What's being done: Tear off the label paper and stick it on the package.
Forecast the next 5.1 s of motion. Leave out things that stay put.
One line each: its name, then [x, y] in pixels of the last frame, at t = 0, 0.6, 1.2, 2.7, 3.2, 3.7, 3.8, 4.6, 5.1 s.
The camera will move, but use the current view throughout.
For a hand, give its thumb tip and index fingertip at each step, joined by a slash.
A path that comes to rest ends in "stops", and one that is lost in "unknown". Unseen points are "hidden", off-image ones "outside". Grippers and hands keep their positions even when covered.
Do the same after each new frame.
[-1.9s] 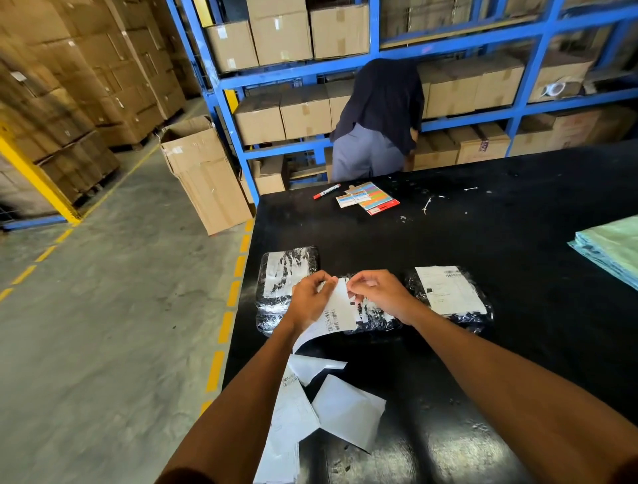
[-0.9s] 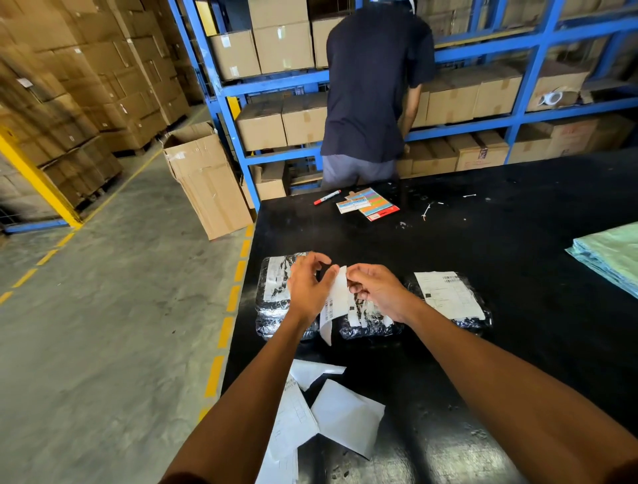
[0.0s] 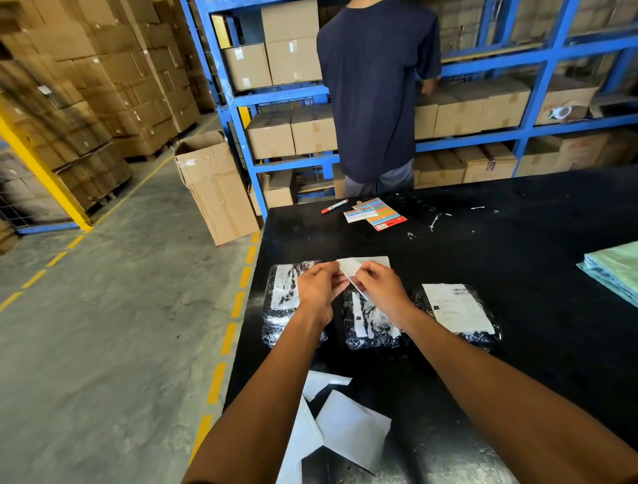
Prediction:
white shipping label: [359, 267] [359, 264] [320, 296] [382, 320] [385, 306] [377, 300] [377, 300] [371, 304] [370, 303]
white backing paper: hidden hidden [373, 313] [365, 399] stops
left hand: [338, 268]/[342, 269] [335, 271]/[337, 270] [290, 284]/[292, 286] [362, 316]/[361, 318] [365, 303]/[366, 304] [358, 304]/[360, 302] [359, 306]/[361, 304] [358, 313]/[357, 306] [361, 315]/[367, 305]
right hand: [356, 276]/[354, 281] [355, 275]/[355, 280] [396, 311]/[396, 301] [396, 309]/[392, 302] [396, 304]/[398, 293] [396, 300]/[402, 282] [395, 301]/[400, 283] [386, 312]/[385, 293] [388, 307]/[376, 300]

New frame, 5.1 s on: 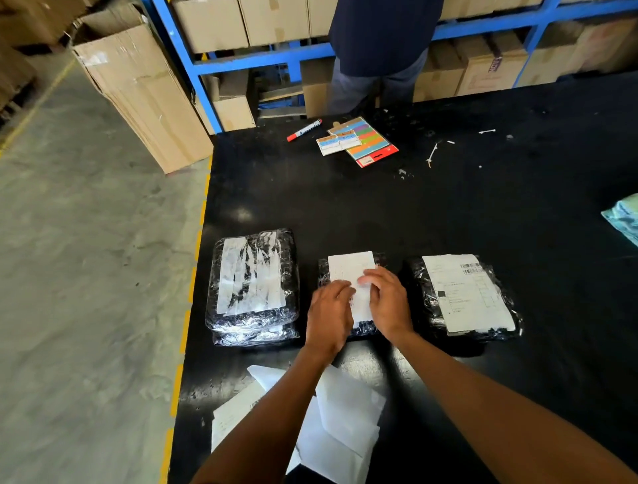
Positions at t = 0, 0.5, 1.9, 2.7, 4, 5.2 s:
white shipping label: [355, 284] [357, 294] [336, 268] [347, 283] [474, 281] [485, 285]
black plastic-wrapped package: [355, 296] [355, 296] [342, 268] [353, 275] [459, 289] [476, 287]
white shipping label: [239, 417] [239, 417] [239, 417] [239, 417] [239, 417] [272, 410]
left hand: [344, 303]/[351, 289] [343, 266]/[344, 250] [343, 295]/[338, 291] [335, 280]/[312, 276] [370, 356]/[359, 332] [236, 462]/[216, 434]
right hand: [378, 289]/[363, 280] [363, 262]/[358, 248] [338, 284]/[375, 256] [351, 274]/[380, 260] [494, 257]/[514, 241] [267, 444]/[278, 432]

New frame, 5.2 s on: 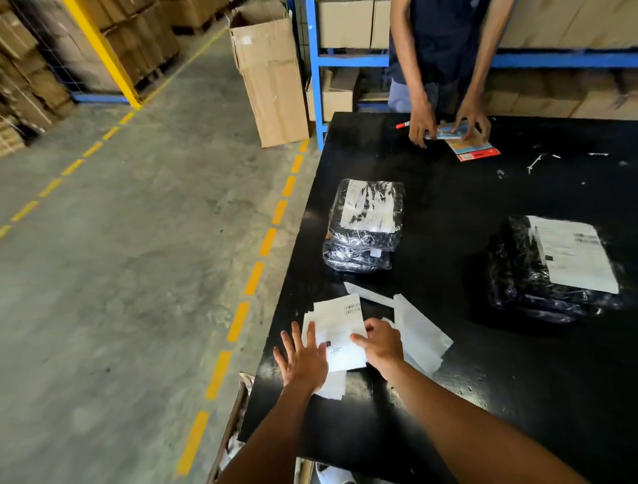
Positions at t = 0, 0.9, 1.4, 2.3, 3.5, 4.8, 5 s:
white shipping label: [340, 332] [387, 295] [408, 271] [402, 242] [402, 244] [418, 225] [423, 229]
left hand: [321, 341]/[308, 320] [381, 284]/[383, 278] [419, 241]/[424, 245] [444, 208]/[434, 212] [441, 214]/[429, 217] [462, 189]/[455, 192] [458, 190]/[451, 193]
right hand: [351, 334]/[358, 331] [404, 307]/[401, 294] [430, 279]/[429, 268] [448, 224]/[440, 228] [446, 226]/[440, 230] [459, 198]/[452, 199] [458, 194]/[447, 202]

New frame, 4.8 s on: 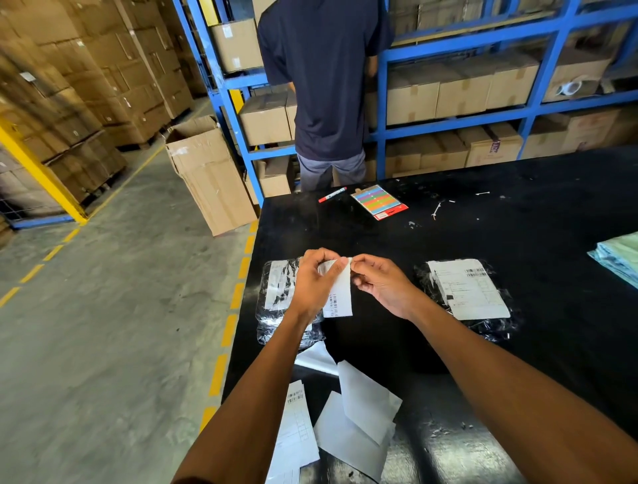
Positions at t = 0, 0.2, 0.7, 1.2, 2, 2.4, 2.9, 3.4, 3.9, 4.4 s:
white shipping label: [336, 291] [342, 294] [358, 288] [349, 268] [292, 303] [314, 309] [352, 312] [358, 289] [343, 284] [318, 295]
white backing paper: hidden hidden hidden hidden [366, 344] [348, 410] stops
left hand: [347, 258]/[344, 261] [347, 259]/[343, 262] [335, 260]/[341, 264] [331, 269]/[338, 270] [263, 297]/[265, 298] [278, 303]/[283, 303] [342, 330]/[345, 329] [319, 300]/[311, 301] [317, 289]/[317, 288] [294, 280]/[278, 259]
right hand: [349, 266]/[342, 269] [348, 262]/[342, 270] [350, 270]/[346, 273] [351, 267]/[347, 270] [400, 355]/[387, 344] [372, 367]/[369, 365] [356, 300]/[352, 306] [364, 292]/[364, 283] [367, 283]/[359, 300] [331, 290]/[329, 291]

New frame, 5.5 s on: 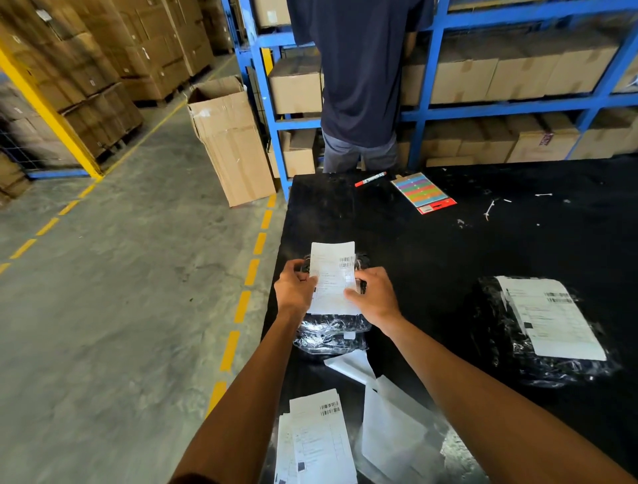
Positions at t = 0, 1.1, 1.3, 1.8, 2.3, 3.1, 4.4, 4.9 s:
white shipping label: [333, 278] [333, 285] [337, 285] [366, 276] [425, 346] [546, 441] [559, 438] [559, 438]
black plastic-wrapped package: [332, 292] [332, 292] [337, 293] [355, 284] [420, 355] [546, 455] [552, 462] [552, 462]
white shipping label: [322, 437] [322, 437] [322, 437] [322, 437] [322, 437] [322, 437] [334, 417] [371, 380]
left hand: [314, 276]/[304, 264] [319, 260]/[313, 247] [331, 286]/[306, 257] [324, 277]/[331, 271] [356, 321]/[347, 296] [362, 344]/[348, 313] [289, 457]/[277, 424] [358, 376]/[354, 362]
right hand: [348, 291]/[351, 277] [345, 268]/[358, 249] [357, 278]/[376, 264] [383, 275]/[374, 296] [455, 328]/[440, 342] [596, 428]/[581, 433] [344, 421]/[342, 413] [391, 379]/[389, 369]

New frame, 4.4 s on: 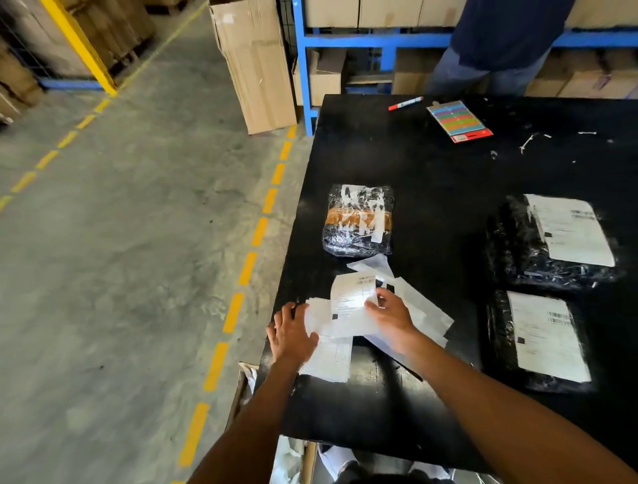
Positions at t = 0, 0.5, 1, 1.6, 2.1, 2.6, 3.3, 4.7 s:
white shipping label: [354, 304] [392, 271] [416, 265] [399, 269] [396, 265] [401, 258] [406, 252] [446, 192]
white shipping label: [327, 339] [327, 339] [339, 314] [355, 343] stops
left hand: [314, 328]/[304, 305] [386, 261]/[382, 252] [334, 292]/[334, 298] [393, 251]/[399, 251] [406, 236]/[406, 244] [428, 226]/[420, 233] [441, 219]/[431, 228] [435, 187]/[443, 187]
right hand: [365, 304]/[364, 299] [414, 267]/[414, 261] [438, 265]/[434, 258] [422, 269]/[417, 259] [432, 260]/[428, 258] [440, 241]/[434, 245] [446, 239]/[437, 242] [461, 190]/[459, 201]

